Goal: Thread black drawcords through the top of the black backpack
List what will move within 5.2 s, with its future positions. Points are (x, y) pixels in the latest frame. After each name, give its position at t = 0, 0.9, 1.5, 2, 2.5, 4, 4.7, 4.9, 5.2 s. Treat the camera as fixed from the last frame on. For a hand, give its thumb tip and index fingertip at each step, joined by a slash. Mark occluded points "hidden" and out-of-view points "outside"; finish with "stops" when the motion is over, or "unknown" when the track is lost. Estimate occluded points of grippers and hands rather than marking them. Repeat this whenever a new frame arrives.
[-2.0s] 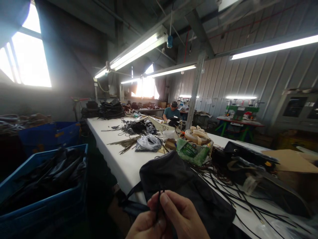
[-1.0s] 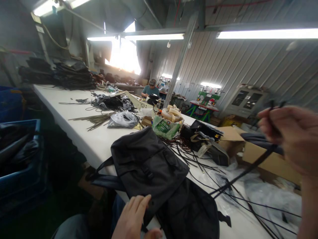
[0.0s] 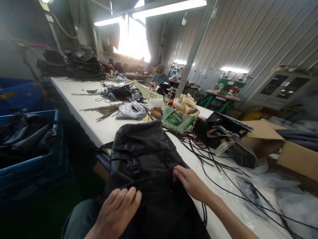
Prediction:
black backpack: (148, 178) (146, 177) (147, 176) (146, 177) (145, 177) (146, 176) (151, 179) (150, 177) (152, 173)
black drawcord: (204, 211) (199, 202) (160, 192) (201, 213) hidden (147, 201) (152, 200) (166, 200) (183, 197)
left hand: (131, 195)/(141, 188) (138, 197)/(141, 205) (149, 205)/(151, 204) unknown
right hand: (175, 170)/(175, 179) (175, 162)/(174, 169) (159, 190)/(158, 194) (188, 182)/(186, 187) unknown

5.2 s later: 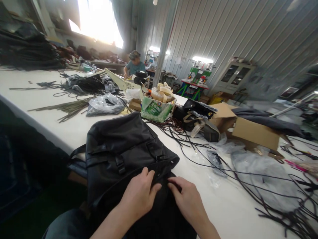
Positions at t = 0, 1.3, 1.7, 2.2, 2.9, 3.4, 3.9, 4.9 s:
black drawcord: (166, 181) (159, 175) (159, 175) (160, 176) (161, 168) (153, 168) (153, 163) (153, 167)
left hand: (155, 181)/(155, 178) (155, 174)/(157, 181) (154, 174)/(157, 174) (158, 176)/(158, 177) (161, 164)/(160, 169) (147, 161)/(149, 155) (155, 160)/(157, 152) (155, 161)/(159, 159)
right hand: (172, 182)/(167, 181) (164, 177)/(161, 180) (163, 176)/(159, 178) (163, 176)/(158, 179) (162, 174)/(160, 166) (157, 169)/(150, 168) (155, 166)/(149, 163) (150, 168)/(145, 171)

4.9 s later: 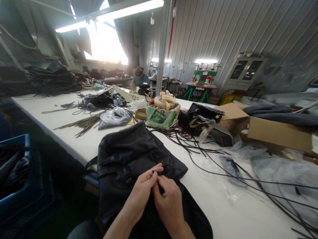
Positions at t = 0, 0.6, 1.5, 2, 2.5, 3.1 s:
black backpack: (144, 178) (144, 182) (143, 184) (142, 184) (144, 184) (138, 187)
black drawcord: (158, 177) (181, 161) (198, 133) hidden hidden (172, 97)
left hand: (158, 171)/(163, 169) (140, 195)/(147, 183) unknown
right hand: (155, 178)/(150, 182) (196, 136)/(190, 139) (224, 36)/(232, 54) unknown

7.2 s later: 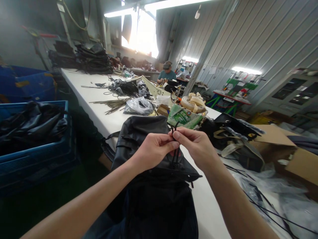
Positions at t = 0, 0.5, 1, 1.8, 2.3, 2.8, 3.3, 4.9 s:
black drawcord: (175, 149) (158, 133) (163, 131) (189, 116) (163, 155) (163, 166) (163, 166) (117, 186)
left hand: (182, 143)/(180, 152) (165, 116)/(166, 123) (170, 111)/(171, 119) (122, 123)/(120, 116) (85, 194)/(93, 191) (114, 192)/(119, 181) (113, 190)/(117, 180) (116, 188)/(118, 186)
right hand: (173, 133)/(171, 138) (210, 124)/(217, 113) (156, 127)/(157, 101) (208, 42)/(199, 43) (168, 120)/(162, 117) (131, 175)/(130, 178) (130, 181)/(129, 185) (125, 182)/(126, 185)

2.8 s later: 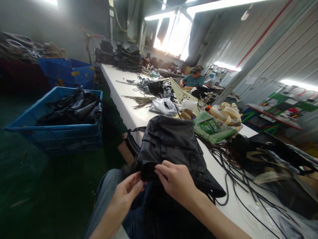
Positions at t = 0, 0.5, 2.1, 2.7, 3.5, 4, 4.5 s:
black drawcord: (191, 171) (190, 171) (143, 176) (142, 175) hidden hidden (119, 178)
left hand: (144, 180)/(144, 172) (143, 179)/(142, 170) (144, 177)/(144, 176) (140, 174)/(141, 172) unknown
right hand: (158, 170)/(156, 172) (154, 175)/(154, 179) (150, 174)/(151, 178) (146, 175)/(142, 176) (158, 183)/(152, 169) (158, 170)/(159, 163) (161, 170)/(158, 161)

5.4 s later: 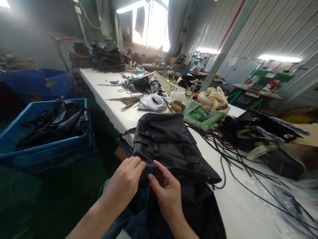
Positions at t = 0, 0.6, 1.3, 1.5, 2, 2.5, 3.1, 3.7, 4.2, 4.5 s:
black drawcord: (147, 169) (151, 173) (151, 184) (167, 187) (185, 183) (218, 189) (178, 188) (171, 180) stops
left hand: (140, 168)/(147, 169) (145, 173)/(151, 177) (142, 172)/(145, 164) (131, 182)/(136, 163) (134, 165)/(134, 155) (148, 170)/(151, 160) (163, 178)/(167, 177) (166, 176)/(168, 184) (164, 175)/(169, 174) (168, 174)/(173, 177)
right hand: (149, 175)/(153, 162) (150, 177)/(152, 165) (149, 183)/(153, 168) (175, 192)/(175, 185) (220, 200)/(217, 182) (246, 193)/(246, 189) (177, 190)/(174, 186) (172, 178)/(173, 191) (171, 178)/(168, 182) (170, 178)/(180, 188)

